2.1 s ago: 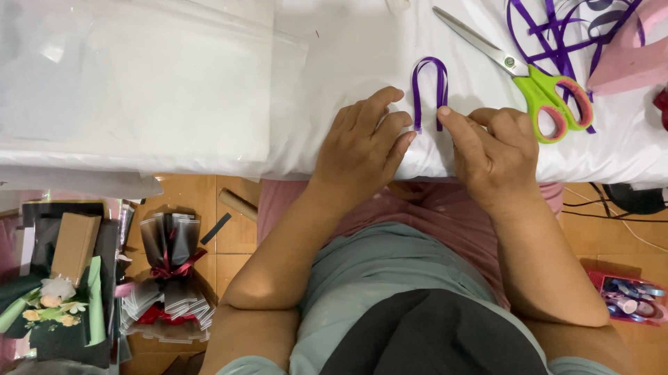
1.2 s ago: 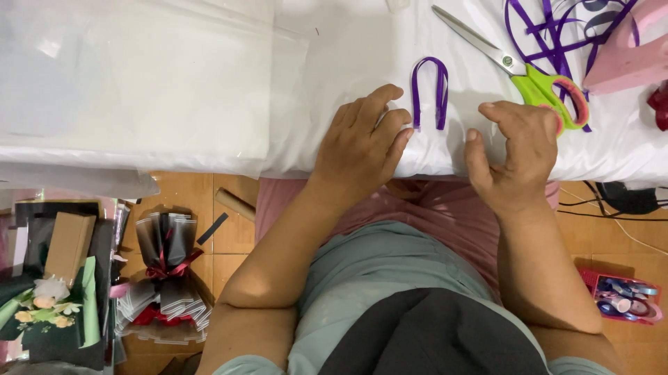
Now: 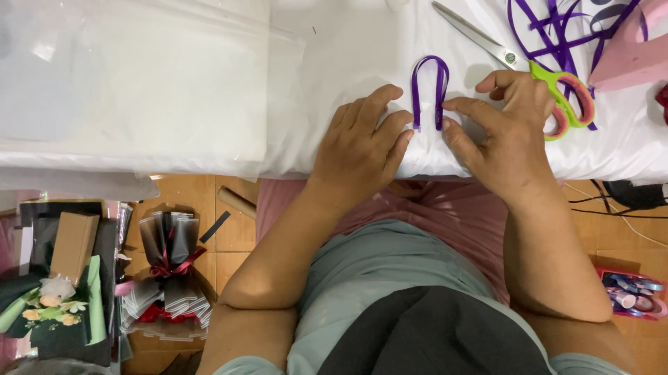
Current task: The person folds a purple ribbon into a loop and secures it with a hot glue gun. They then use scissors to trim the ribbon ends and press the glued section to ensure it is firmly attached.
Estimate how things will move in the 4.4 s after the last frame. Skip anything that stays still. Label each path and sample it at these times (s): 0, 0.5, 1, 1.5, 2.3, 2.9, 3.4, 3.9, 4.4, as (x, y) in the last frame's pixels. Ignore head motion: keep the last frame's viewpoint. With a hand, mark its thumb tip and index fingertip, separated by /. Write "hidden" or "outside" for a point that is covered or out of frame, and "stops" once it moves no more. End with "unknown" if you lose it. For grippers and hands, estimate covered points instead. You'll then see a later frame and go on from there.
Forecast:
green and pink scissors: (525, 71) (525, 71) (525, 71) (525, 71) (525, 71) (525, 71) (528, 72) (553, 58) outside
left hand: (407, 127)/(403, 122) (404, 127)/(413, 117) (395, 126)/(421, 119) (415, 141)/(434, 126) (414, 138)/(434, 125) (415, 141)/(431, 124) (416, 139)/(435, 124) (419, 140)/(440, 127) (419, 140)/(438, 128)
right hand: (443, 121)/(446, 104) (442, 124)/(441, 103) (457, 99)/(440, 92) (455, 90)/(450, 95) (450, 83)/(449, 87) (443, 82)/(447, 87) (519, 102)/(547, 60) (554, 83)/(592, 56) outside

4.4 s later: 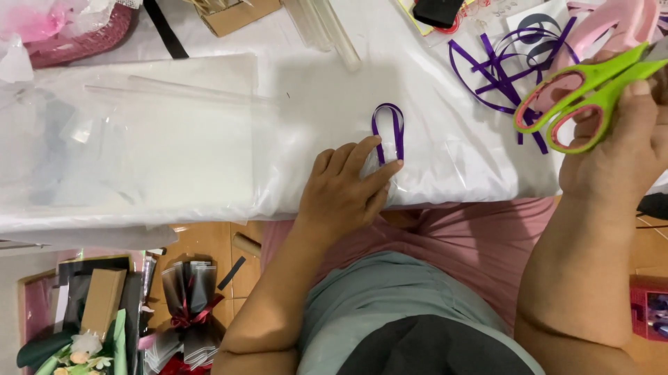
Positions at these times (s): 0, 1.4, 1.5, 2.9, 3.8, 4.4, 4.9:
green and pink scissors: (629, 69) (463, 101) (463, 101) (458, 119) (423, 128) (427, 130) (438, 126)
left hand: (382, 177)/(396, 165) (380, 177)/(389, 164) (380, 177)/(390, 164) (383, 177)/(390, 164) (380, 180)/(372, 166) (381, 180)/(372, 168) (382, 179)/(373, 172)
right hand: (639, 88)/(645, 61) (436, 123)/(469, 77) (435, 125)/(468, 78) (435, 134)/(465, 98) (404, 145)/(423, 112) (407, 144)/(429, 113) (414, 139)/(441, 108)

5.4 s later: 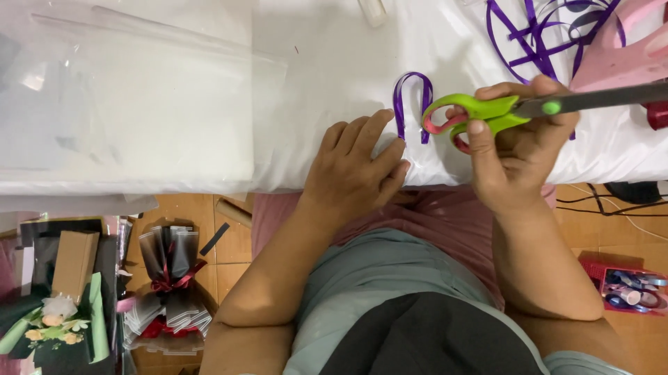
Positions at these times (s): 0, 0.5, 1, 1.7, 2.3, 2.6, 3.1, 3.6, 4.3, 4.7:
green and pink scissors: (520, 110) (577, 85) (532, 81) (518, 78) stops
left hand: (401, 155)/(391, 149) (403, 157)/(393, 149) (410, 161)/(403, 152) (414, 165)/(409, 153) (409, 165)/(405, 154) (410, 164)/(405, 153) (413, 160)/(406, 151) (412, 162)/(404, 144) (419, 160)/(416, 142) (418, 159)/(413, 139)
right hand: (480, 120)/(535, 85) (526, 96)/(628, 45) (544, 110)/(553, 70) outside (617, 194)/outside (593, 181)/(658, 186) unknown

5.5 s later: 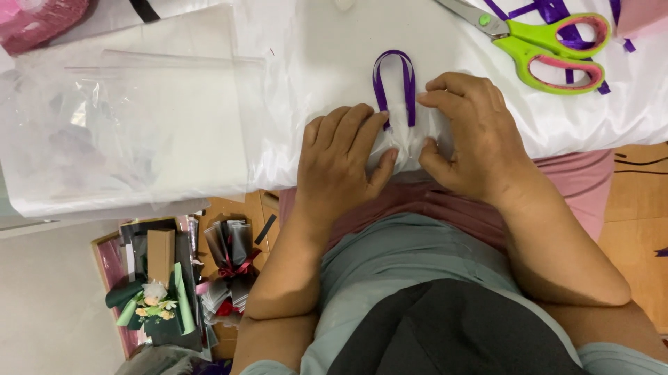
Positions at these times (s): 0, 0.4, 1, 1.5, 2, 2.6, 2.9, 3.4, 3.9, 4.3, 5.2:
right hand: (427, 138)/(427, 94) (412, 134)/(424, 95) (403, 144)/(419, 103) (405, 145)/(422, 104) (399, 157)/(412, 110) (392, 190)/(391, 128) (390, 187)/(389, 125) (390, 192)/(401, 115) (388, 189)/(390, 122) (393, 193)/(395, 117) (397, 190)/(390, 122)

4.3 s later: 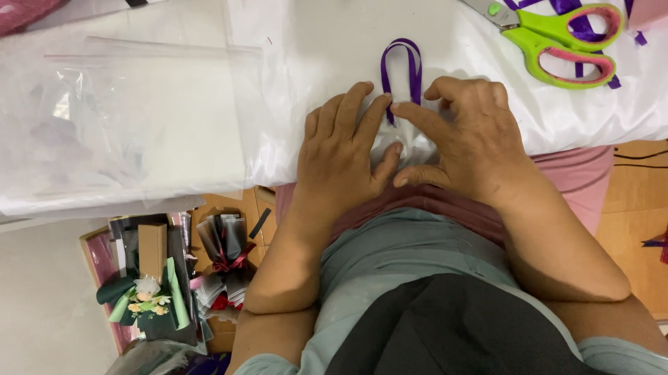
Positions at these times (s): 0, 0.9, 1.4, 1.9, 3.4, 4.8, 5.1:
right hand: (397, 188)/(399, 109) (401, 184)/(394, 113) (408, 186)/(395, 125) (405, 186)/(394, 128) (404, 190)/(406, 112) (397, 169)/(418, 98) (414, 163)/(436, 89)

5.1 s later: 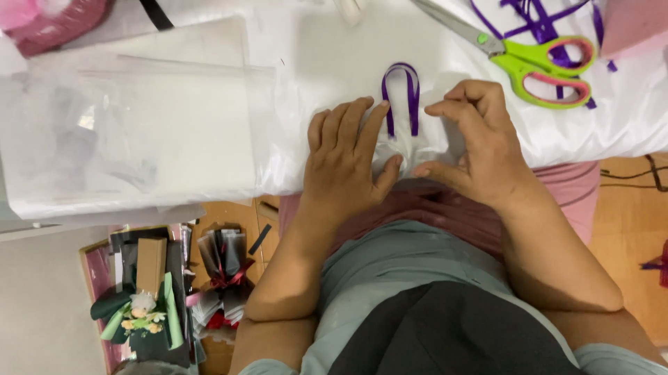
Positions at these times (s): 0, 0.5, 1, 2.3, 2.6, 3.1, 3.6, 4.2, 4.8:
clear plastic bag with purple ribbon loop handles: (402, 115) (404, 127) (431, 195) (511, 259) (504, 258) (501, 261) (491, 262) (507, 249) (502, 251)
left hand: (398, 154)/(384, 110) (396, 157)/(392, 133) (408, 212)/(417, 211) (418, 286)/(417, 280) (423, 289)/(411, 247) (418, 280)/(412, 271) (416, 275)/(428, 286) (443, 279)/(457, 294) (430, 274)/(436, 285)
right hand: (413, 174)/(432, 108) (466, 135)/(475, 129) (474, 203)/(541, 122) (559, 268)/(607, 225) (548, 252)/(587, 224) (551, 254)/(562, 244) (547, 268)/(604, 216) (498, 241)/(521, 247) (561, 250)/(560, 242)

